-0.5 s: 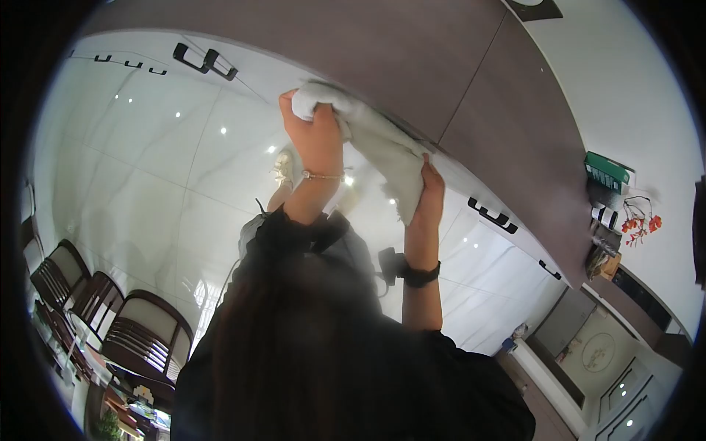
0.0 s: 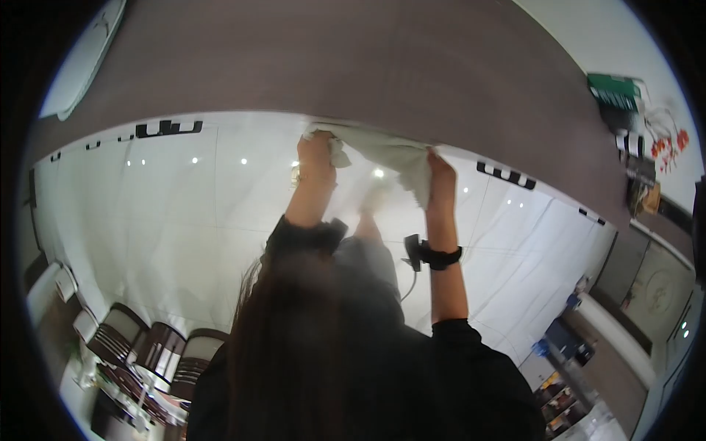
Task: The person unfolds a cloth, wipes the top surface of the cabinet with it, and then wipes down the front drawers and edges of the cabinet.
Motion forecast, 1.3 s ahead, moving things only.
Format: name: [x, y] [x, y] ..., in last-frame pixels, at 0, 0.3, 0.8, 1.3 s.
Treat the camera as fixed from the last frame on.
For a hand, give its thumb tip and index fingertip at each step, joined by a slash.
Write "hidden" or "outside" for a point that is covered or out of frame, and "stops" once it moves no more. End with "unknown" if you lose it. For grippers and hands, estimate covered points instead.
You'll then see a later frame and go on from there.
pale green cloth: [381, 150] [449, 170] [453, 166] [497, 182]
left hand: [328, 129]/[329, 126] [386, 146]/[393, 140] [413, 151]/[414, 150] [465, 166]/[466, 161]
right hand: [431, 151]/[417, 151] [506, 176]/[491, 172] [487, 176]/[479, 169] [521, 198]/[516, 187]

